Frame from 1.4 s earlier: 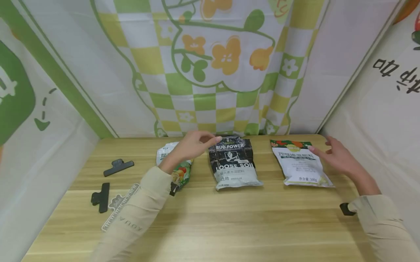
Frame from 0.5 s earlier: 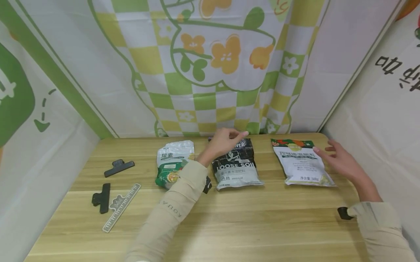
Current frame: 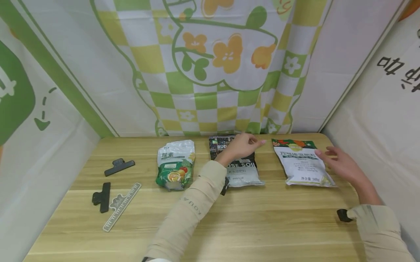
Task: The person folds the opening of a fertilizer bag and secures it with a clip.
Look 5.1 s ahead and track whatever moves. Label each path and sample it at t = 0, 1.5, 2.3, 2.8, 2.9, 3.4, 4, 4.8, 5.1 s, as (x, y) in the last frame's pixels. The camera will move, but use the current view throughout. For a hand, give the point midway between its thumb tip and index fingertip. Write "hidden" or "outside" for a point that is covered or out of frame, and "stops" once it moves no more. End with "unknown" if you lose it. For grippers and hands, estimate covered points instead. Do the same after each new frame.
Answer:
white fertilizer bag with green floral top: (302, 163) (302, 163) (302, 162) (302, 162) (302, 161) (299, 158) (288, 153) (266, 152) (258, 156)
left hand: (255, 141) (282, 155) (280, 163) (281, 161) (281, 162) (276, 157) (264, 153) (242, 154) (233, 160)
right hand: (315, 148) (316, 160) (310, 164) (311, 162) (311, 161) (308, 158) (299, 153) (275, 158) (266, 162)

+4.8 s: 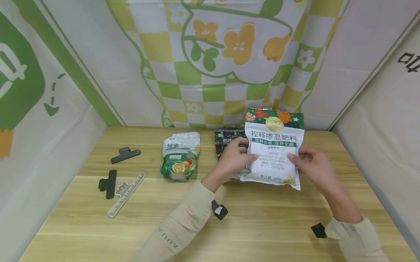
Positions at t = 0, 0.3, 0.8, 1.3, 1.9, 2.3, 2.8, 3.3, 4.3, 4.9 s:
white fertilizer bag with green floral top: (273, 148) (264, 152) (253, 161) (243, 171) (239, 177) (240, 177) (240, 177) (240, 176) (239, 177) (237, 181)
left hand: (248, 149) (239, 155) (228, 167) (218, 179) (214, 183) (213, 184) (215, 182) (218, 170) (212, 172) (207, 173)
right hand: (282, 155) (273, 159) (262, 171) (251, 181) (249, 187) (249, 189) (249, 182) (249, 170) (250, 169) (253, 172)

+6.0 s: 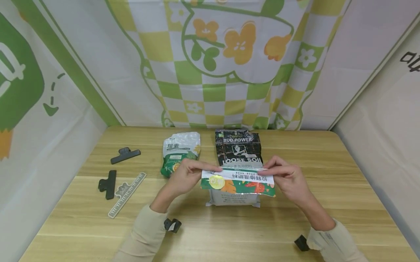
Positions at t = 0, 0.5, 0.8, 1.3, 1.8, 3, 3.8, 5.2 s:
white fertilizer bag with green floral top: (236, 186) (236, 187) (235, 187) (235, 187) (234, 188) (233, 191) (231, 195) (228, 201)
right hand: (257, 172) (257, 172) (258, 172) (253, 176) (253, 175) (251, 173) (250, 176) (248, 179)

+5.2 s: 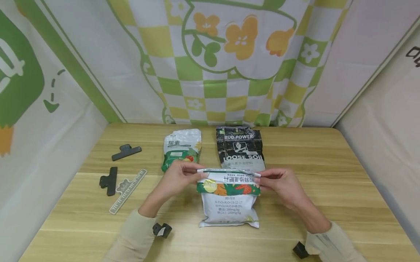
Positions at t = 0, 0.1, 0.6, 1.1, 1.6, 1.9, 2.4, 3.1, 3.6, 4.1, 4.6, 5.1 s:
left hand: (202, 172) (202, 172) (200, 171) (197, 171) (191, 168) (179, 165) (158, 162) (125, 169) (124, 179) (124, 184) stops

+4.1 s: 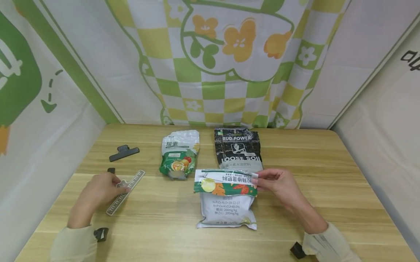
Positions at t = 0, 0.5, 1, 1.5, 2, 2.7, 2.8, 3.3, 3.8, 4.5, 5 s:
long piano-key patterned clip: (125, 192) (125, 192) (126, 192) (128, 186) (138, 179) (153, 166) (156, 164) (176, 158) (196, 157) (216, 160) (223, 164)
left hand: (121, 185) (121, 184) (122, 184) (126, 178) (138, 170) (150, 162) (153, 160) (171, 155) (190, 155) (209, 156) (218, 162)

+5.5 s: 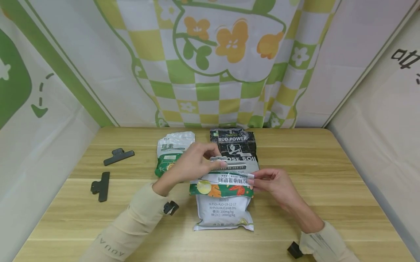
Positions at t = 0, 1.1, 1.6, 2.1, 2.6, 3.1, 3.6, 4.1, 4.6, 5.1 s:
long piano-key patterned clip: (221, 166) (222, 170) (223, 173) (224, 176) (223, 180) stops
left hand: (217, 164) (219, 165) (219, 168) (220, 171) (219, 173) (220, 173) (221, 173) (218, 171) (204, 172) (197, 184)

